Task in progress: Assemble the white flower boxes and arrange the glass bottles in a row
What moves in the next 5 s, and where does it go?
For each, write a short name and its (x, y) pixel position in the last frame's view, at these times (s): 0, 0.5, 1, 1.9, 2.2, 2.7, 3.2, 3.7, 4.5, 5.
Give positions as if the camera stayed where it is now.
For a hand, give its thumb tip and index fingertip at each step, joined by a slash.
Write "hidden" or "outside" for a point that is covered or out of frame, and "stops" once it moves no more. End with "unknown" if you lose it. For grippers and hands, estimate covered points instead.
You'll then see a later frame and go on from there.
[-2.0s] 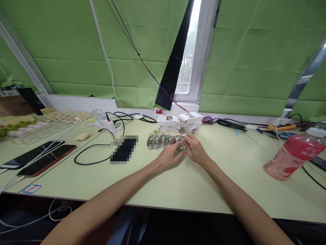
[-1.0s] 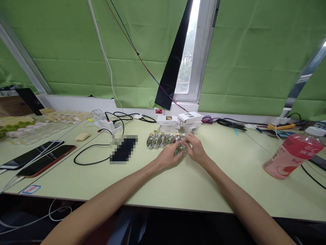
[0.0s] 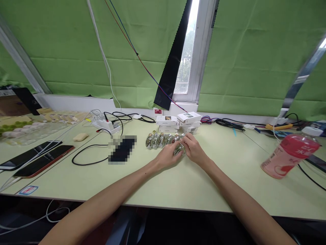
right hand: (183, 142)/(184, 147) (183, 141)/(184, 147) (183, 141)/(182, 145) (182, 143)/(180, 142) (182, 141)/(181, 144) (182, 141)/(184, 146) (183, 141)/(184, 146) (182, 141)/(184, 146) (182, 141)/(183, 146) (182, 142)/(181, 142)

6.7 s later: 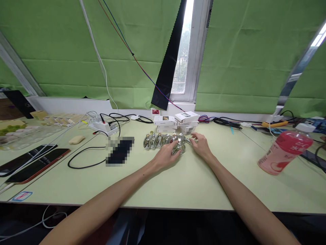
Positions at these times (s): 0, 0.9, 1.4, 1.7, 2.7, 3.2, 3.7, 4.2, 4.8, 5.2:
small silver bottle cap: (188, 140) (189, 139) (189, 133) (188, 135) (186, 134) (183, 134) hidden hidden hidden hidden
right hand: (190, 139)/(190, 136) (190, 140)/(189, 141) (191, 133)/(189, 134) (191, 131)/(186, 134) (189, 132)/(184, 132) (187, 136)/(180, 132) (183, 138)/(179, 134) (180, 142)/(178, 137) (178, 142)/(179, 138) (180, 141)/(177, 135)

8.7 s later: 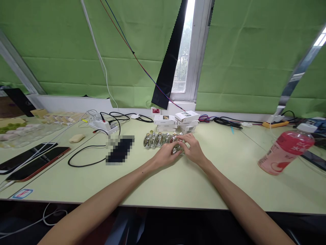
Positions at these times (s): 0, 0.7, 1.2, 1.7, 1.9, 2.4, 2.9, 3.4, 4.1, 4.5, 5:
shiny oval glass bottle: (177, 147) (177, 147) (176, 147) (177, 146) (177, 145) (182, 143) (181, 141) (180, 140) (179, 140) (176, 143) (173, 143)
left hand: (181, 151)/(181, 148) (181, 152)/(181, 149) (181, 151)/(179, 149) (183, 153)/(181, 145) (183, 153)/(180, 145) (181, 152)/(180, 150) (178, 150)/(179, 148) (178, 150)/(179, 150) (178, 150)/(178, 152) (180, 149)/(177, 147) (177, 148)/(173, 145)
right hand: (180, 141)/(175, 138) (177, 142)/(177, 139) (176, 142)/(177, 139) (178, 142)/(178, 137) (179, 142)/(179, 137) (185, 138)/(184, 133) (187, 137)/(186, 130) (184, 138)/(182, 130) (180, 142)/(177, 133) (181, 142)/(178, 134) (178, 144)/(175, 138)

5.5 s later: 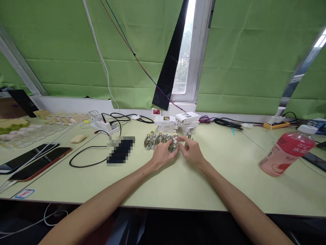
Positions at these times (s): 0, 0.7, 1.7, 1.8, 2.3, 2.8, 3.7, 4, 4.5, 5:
right hand: (180, 144)/(177, 139) (190, 141)/(188, 140) (193, 139)/(195, 136) (193, 139)/(194, 135) (192, 140)/(192, 133) (189, 140)/(192, 132) (183, 146)/(180, 143) (183, 146)/(180, 143) (183, 145)/(180, 142) (183, 147)/(181, 146)

